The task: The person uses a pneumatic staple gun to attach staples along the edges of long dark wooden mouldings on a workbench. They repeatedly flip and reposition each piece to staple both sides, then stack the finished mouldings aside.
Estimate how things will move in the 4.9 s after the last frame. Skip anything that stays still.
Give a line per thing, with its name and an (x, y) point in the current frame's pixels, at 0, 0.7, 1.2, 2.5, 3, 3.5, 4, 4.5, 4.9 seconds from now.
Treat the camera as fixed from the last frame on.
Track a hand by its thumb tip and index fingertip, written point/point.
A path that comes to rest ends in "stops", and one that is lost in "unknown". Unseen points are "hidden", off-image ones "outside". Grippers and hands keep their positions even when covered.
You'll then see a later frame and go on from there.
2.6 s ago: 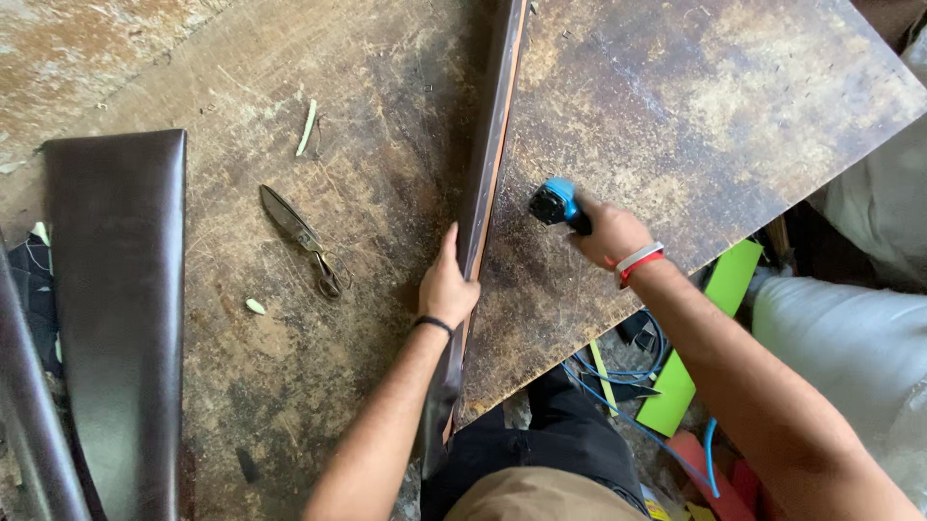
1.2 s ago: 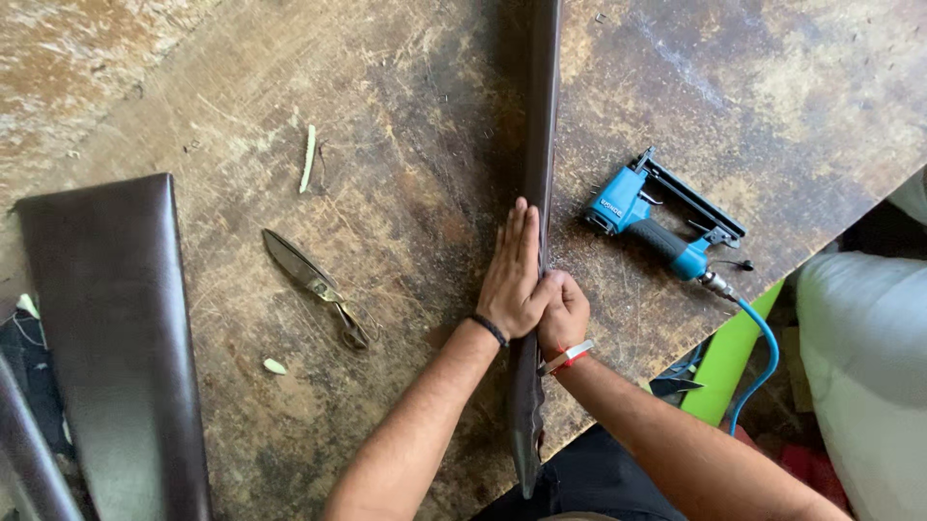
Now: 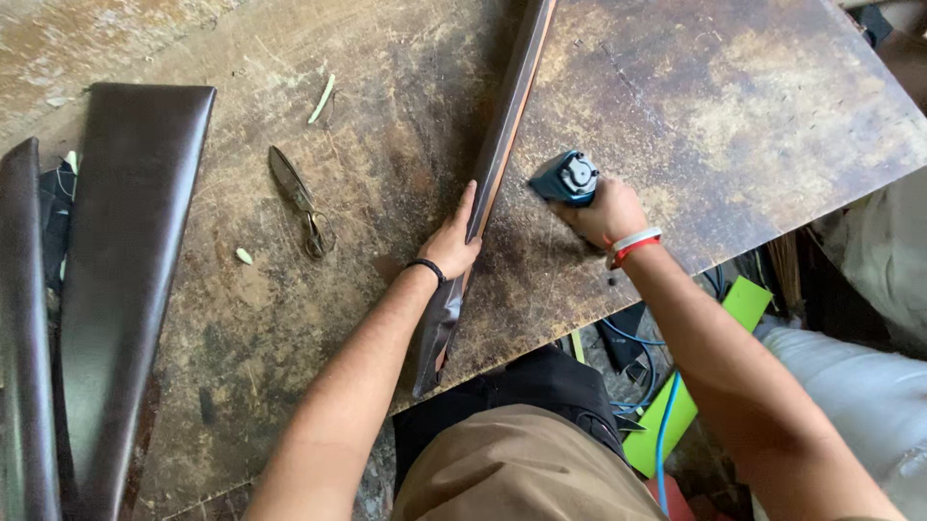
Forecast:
blue pneumatic staple gun: (572, 188) (531, 215) (551, 213) (581, 223) (581, 223) (581, 223) (581, 198) (524, 240) (492, 243)
long dark upholstered moulding: (492, 159) (493, 166) (496, 164) (486, 197) (493, 183) (498, 144) (492, 121) (483, 150) (480, 156)
left hand: (479, 242)/(467, 178) (475, 243)/(465, 174) (482, 254)/(466, 180) (481, 324)/(463, 272) (510, 254)/(488, 204) (476, 284)/(458, 227) (457, 272)/(440, 219) (464, 277)/(443, 223) (467, 275)/(446, 220)
right hand: (558, 215)/(576, 195) (519, 231)/(538, 222) (551, 234)/(564, 220) (512, 278)/(500, 287) (501, 267)/(492, 259) (484, 247)/(481, 258) (567, 223)/(582, 159) (539, 253)/(556, 254) (522, 251)/(538, 257)

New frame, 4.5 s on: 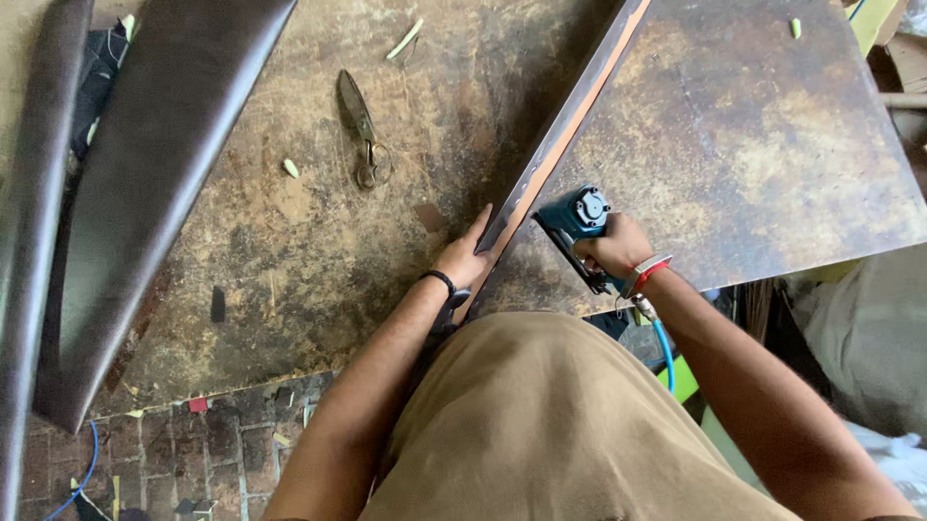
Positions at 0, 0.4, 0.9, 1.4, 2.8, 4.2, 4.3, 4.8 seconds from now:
blue pneumatic staple gun: (579, 229) (551, 223) (535, 251) (552, 263) (749, 289) (640, 238) stops
long dark upholstered moulding: (558, 137) (554, 142) (554, 147) (553, 149) (591, 126) (566, 137) (576, 135) (581, 169)
left hand: (495, 254)/(490, 198) (499, 252)/(494, 196) (497, 260)/(492, 198) (482, 280)/(468, 233) (667, 312)/(664, 283) (470, 290)/(455, 272) (484, 286)/(472, 263) (509, 290)/(497, 253)
right hand: (576, 247)/(591, 252) (565, 240)/(578, 249) (539, 263)/(561, 268) (552, 273)/(550, 263) (700, 304)/(687, 322) (584, 259)/(587, 240) (552, 262)/(547, 257) (548, 253)/(531, 257)

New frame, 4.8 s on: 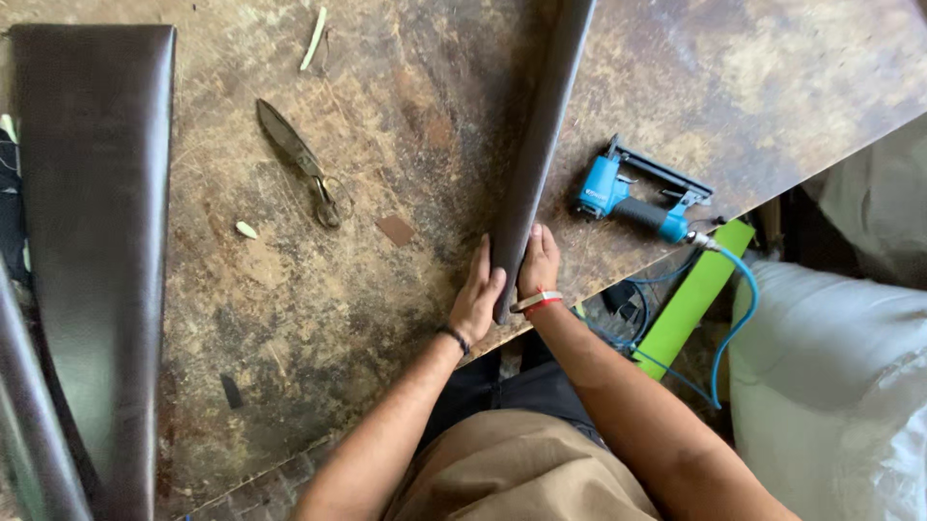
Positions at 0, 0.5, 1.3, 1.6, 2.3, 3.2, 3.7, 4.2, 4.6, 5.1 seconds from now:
blue pneumatic staple gun: (640, 194) (640, 194) (544, 205) (534, 206) (522, 256) (579, 202) (554, 304) (553, 309) (551, 316) (629, 208)
long dark upholstered moulding: (547, 116) (537, 81) (526, 38) (528, 33) (523, 51) (524, 75) (519, 75) (531, 84) (530, 88) (514, 52)
left hand: (506, 272)/(483, 232) (503, 267)/(481, 213) (476, 235)/(455, 176) (470, 242)/(455, 177) (469, 268)/(446, 228) (461, 270)/(449, 251) (442, 252)/(454, 253) (461, 255)/(470, 256) (463, 255)/(472, 256) (418, 282)/(405, 267)
right hand: (536, 218)/(520, 226) (516, 210)/(504, 221) (540, 211)/(550, 194) (527, 213)/(547, 195) (514, 258)/(536, 236) (570, 219)/(589, 199) (553, 310)/(561, 273) (547, 318)/(552, 282) (549, 327)/(565, 309) (614, 233)/(629, 213)

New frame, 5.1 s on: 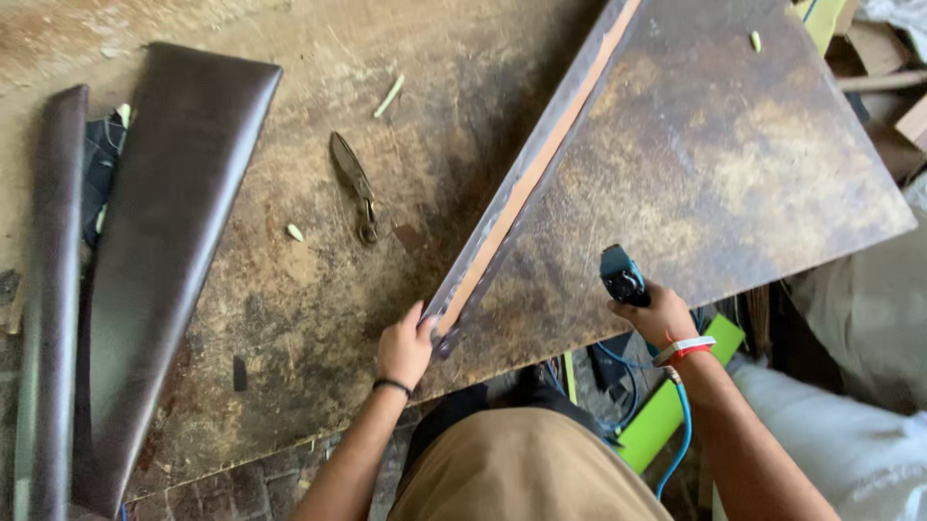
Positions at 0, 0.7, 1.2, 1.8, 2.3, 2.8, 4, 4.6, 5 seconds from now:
blue pneumatic staple gun: (627, 282) (622, 261) (620, 272) stops
long dark upholstered moulding: (547, 145) (550, 148) (564, 144) (486, 148) (271, 201) (243, 241) (267, 214) stops
left hand: (433, 317)/(423, 302) (432, 330)/(404, 287) (460, 342)/(416, 279) (410, 431)/(342, 373) (300, 467)/(224, 439) (266, 462)/(203, 452) (394, 287)/(383, 261) (404, 242)/(375, 211) (404, 263)/(397, 251)
right hand: (612, 306)/(628, 292) (593, 288)/(602, 243) (575, 283)/(575, 270) (455, 268)/(449, 268) (288, 322)/(293, 317) (344, 321)/(349, 320) (532, 281)/(527, 284) (547, 291)/(541, 294) (541, 310)/(538, 314)

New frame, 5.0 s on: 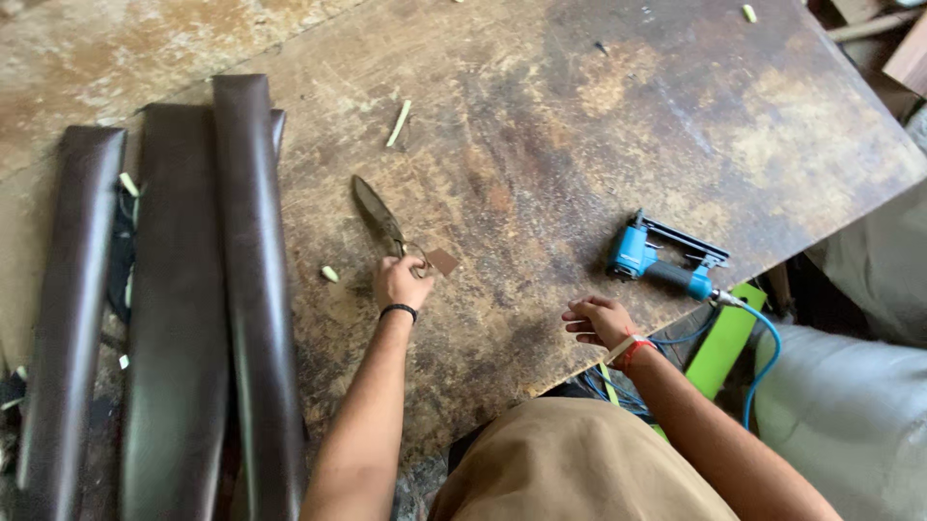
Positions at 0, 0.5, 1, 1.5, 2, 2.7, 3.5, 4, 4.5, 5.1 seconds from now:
blue pneumatic staple gun: (663, 260) (663, 260) (663, 260) (663, 260) (663, 260) (663, 260) (669, 261) (653, 273) (652, 280) (626, 240)
large metal scissors: (388, 226) (380, 252) stops
thin pale foam strip: (398, 123) (398, 123) (398, 123) (435, 153) (474, 269) (674, 351) hidden hidden hidden hidden
small pale foam scrap: (330, 274) (332, 277) (375, 167) hidden hidden hidden hidden hidden hidden hidden
left hand: (431, 279)/(422, 268) (340, 279)/(341, 265) (393, 175)/(385, 165) (420, 174)/(420, 173) (453, 275)/(449, 271) (627, 369)/(638, 353) (580, 280)/(578, 272) (582, 247)/(578, 248) (596, 224)/(591, 223) (514, 316)/(507, 307)
right hand: (575, 303)/(571, 308) (554, 325)/(565, 295) (535, 318)/(548, 278) (530, 316)/(546, 286) (527, 318)/(541, 275) (636, 355)/(630, 354) (628, 303)/(633, 269) (631, 310)/(628, 274) (636, 317)/(634, 279) (618, 272)/(617, 232)

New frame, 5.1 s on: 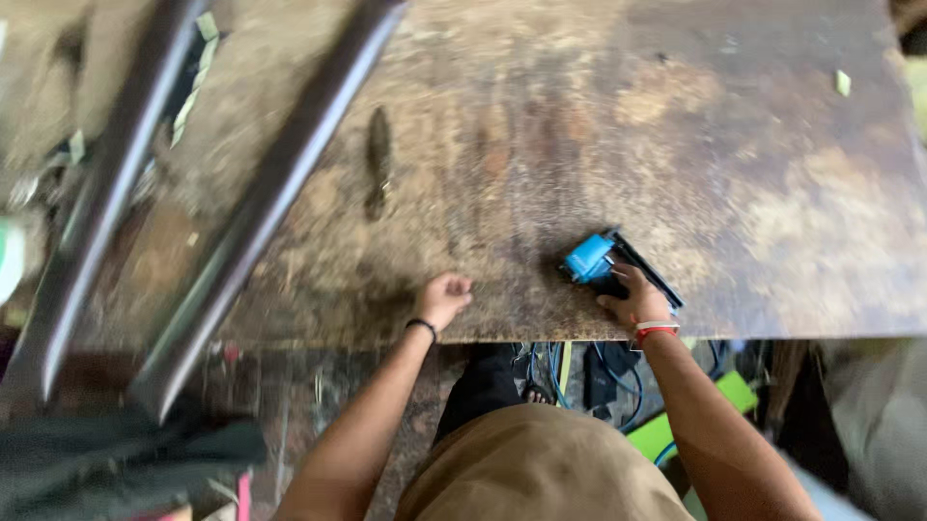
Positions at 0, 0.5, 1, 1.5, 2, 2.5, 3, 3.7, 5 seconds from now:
blue pneumatic staple gun: (616, 271) (572, 251) (482, 240) (515, 253) (515, 253) hidden hidden hidden hidden
long dark upholstered moulding: (275, 195) (275, 195) (275, 195) (275, 195) (265, 168) (109, 153) (105, 162) (62, 191) outside
long dark upholstered moulding: (109, 195) (109, 195) (109, 195) (109, 195) (109, 195) (109, 195) (120, 173) (80, 190) outside
left hand: (477, 290)/(474, 279) (369, 374)/(370, 366) (304, 404)/(295, 389) (231, 371)/(211, 358) (225, 369)/(182, 331) (112, 380)/(42, 351) (94, 349)/(104, 343) (82, 357)/(80, 357) outside
right hand: (597, 299)/(616, 262) (551, 278)/(562, 227) (468, 264)/(465, 231) (350, 290)/(355, 278) (293, 222)/(305, 230) (169, 220)/(188, 230) (153, 248)/(172, 250) (116, 247)/(152, 245) outside

